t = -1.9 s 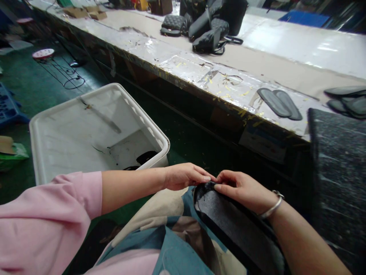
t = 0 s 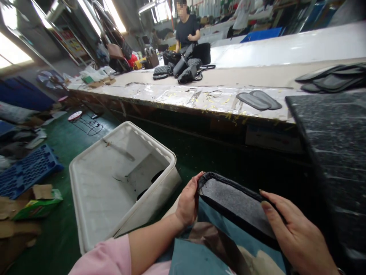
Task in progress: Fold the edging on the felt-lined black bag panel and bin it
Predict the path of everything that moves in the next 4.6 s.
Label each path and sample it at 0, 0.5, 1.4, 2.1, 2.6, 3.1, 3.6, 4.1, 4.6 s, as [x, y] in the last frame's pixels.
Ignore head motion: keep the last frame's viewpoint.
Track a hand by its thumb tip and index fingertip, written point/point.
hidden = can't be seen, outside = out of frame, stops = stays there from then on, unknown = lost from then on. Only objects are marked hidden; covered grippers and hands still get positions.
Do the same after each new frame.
left hand: [195, 176]/[203, 173] [195, 181]/[200, 176] [200, 179]/[204, 175] [202, 182]/[205, 175] [208, 186]/[207, 175] [199, 190]/[198, 179] [201, 190]/[198, 179] [207, 193]/[199, 179] [206, 200]/[203, 179]
right hand: [265, 207]/[260, 194] [262, 208]/[259, 194] [261, 209]/[260, 194] [259, 209]/[259, 194] [258, 210]/[259, 194] [259, 209]/[259, 195] [259, 210]/[259, 194] [258, 210]/[258, 193] [256, 209]/[260, 188]

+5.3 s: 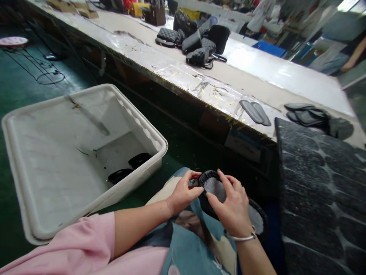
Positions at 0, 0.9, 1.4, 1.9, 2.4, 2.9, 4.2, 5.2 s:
left hand: [202, 190]/[202, 177] [207, 177]/[208, 173] [224, 177]/[220, 177] [224, 178]/[218, 175] [227, 175]/[223, 176] [211, 164]/[217, 171] [213, 178]/[210, 180] [210, 174]/[212, 176]
right hand: [211, 191]/[220, 171] [279, 221]/[262, 209] [265, 207]/[251, 197] [273, 219]/[260, 201] [277, 213]/[258, 199] [265, 203]/[254, 195] [222, 180]/[217, 170] [223, 180]/[218, 169]

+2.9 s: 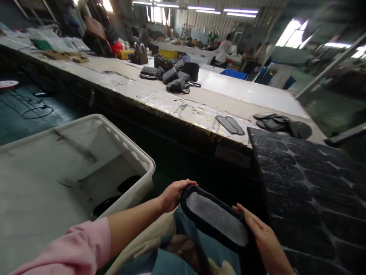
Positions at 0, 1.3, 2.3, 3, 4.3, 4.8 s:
felt-lined black bag panel: [215, 216] [208, 209] [209, 209] [207, 208] [205, 206] [201, 203]
left hand: [192, 178]/[199, 184] [195, 192]/[193, 195] [192, 188]/[194, 190] [193, 193]/[197, 191] [191, 188]/[195, 186] [191, 195]/[193, 186]
right hand: [246, 210]/[238, 204] [204, 193]/[199, 184] [205, 192]/[199, 183] [201, 190]/[196, 186] [197, 188]/[198, 190] [192, 188]/[196, 188]

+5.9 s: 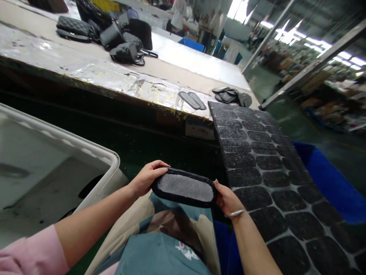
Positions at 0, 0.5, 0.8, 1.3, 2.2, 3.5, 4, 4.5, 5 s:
left hand: [170, 169]/[170, 168] [171, 168]/[169, 168] [172, 169]/[169, 169] [172, 168]/[171, 167] [164, 165]/[169, 165] [176, 169]/[173, 169] [182, 171]/[180, 170] [175, 163]/[177, 164] [169, 173]/[172, 166]
right hand: [214, 180]/[205, 184] [210, 180]/[205, 183] [206, 182]/[208, 183] [211, 185]/[205, 180] [216, 189]/[212, 180] [203, 176]/[196, 175] [190, 173]/[188, 176] [185, 171]/[186, 177] [180, 174]/[179, 175]

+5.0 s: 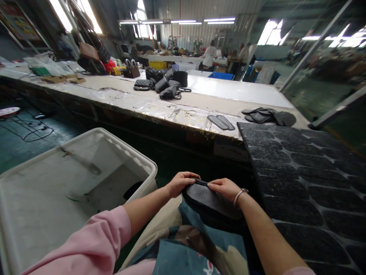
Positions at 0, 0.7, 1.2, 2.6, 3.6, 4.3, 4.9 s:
felt-lined black bag panel: [212, 202] [204, 198] [203, 197] [206, 201] [211, 200] [213, 201] [213, 198]
left hand: [197, 182]/[200, 178] [184, 180]/[190, 177] [184, 181]/[190, 177] [185, 187]/[189, 179] [196, 178]/[195, 179] [202, 180]/[201, 179] [197, 194]/[193, 174]
right hand: [207, 186]/[206, 188] [187, 181]/[187, 176] [189, 182]/[188, 178] [190, 182]/[188, 178] [232, 195]/[225, 192] [243, 202]/[232, 199] [235, 218]/[241, 200]

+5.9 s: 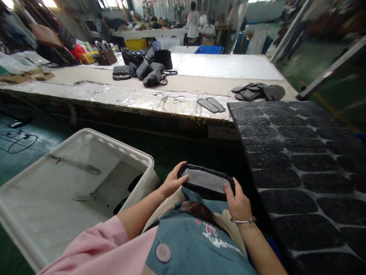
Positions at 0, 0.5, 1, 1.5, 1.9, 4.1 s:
left hand: [189, 176]/[187, 163] [202, 187]/[188, 161] [199, 183]/[188, 162] [191, 173]/[194, 163] [176, 159]/[187, 161] unknown
right hand: [226, 186]/[234, 177] [201, 186]/[208, 170] [224, 188]/[228, 173] [228, 181]/[226, 171] [236, 182]/[230, 171] [207, 111]/[211, 109]

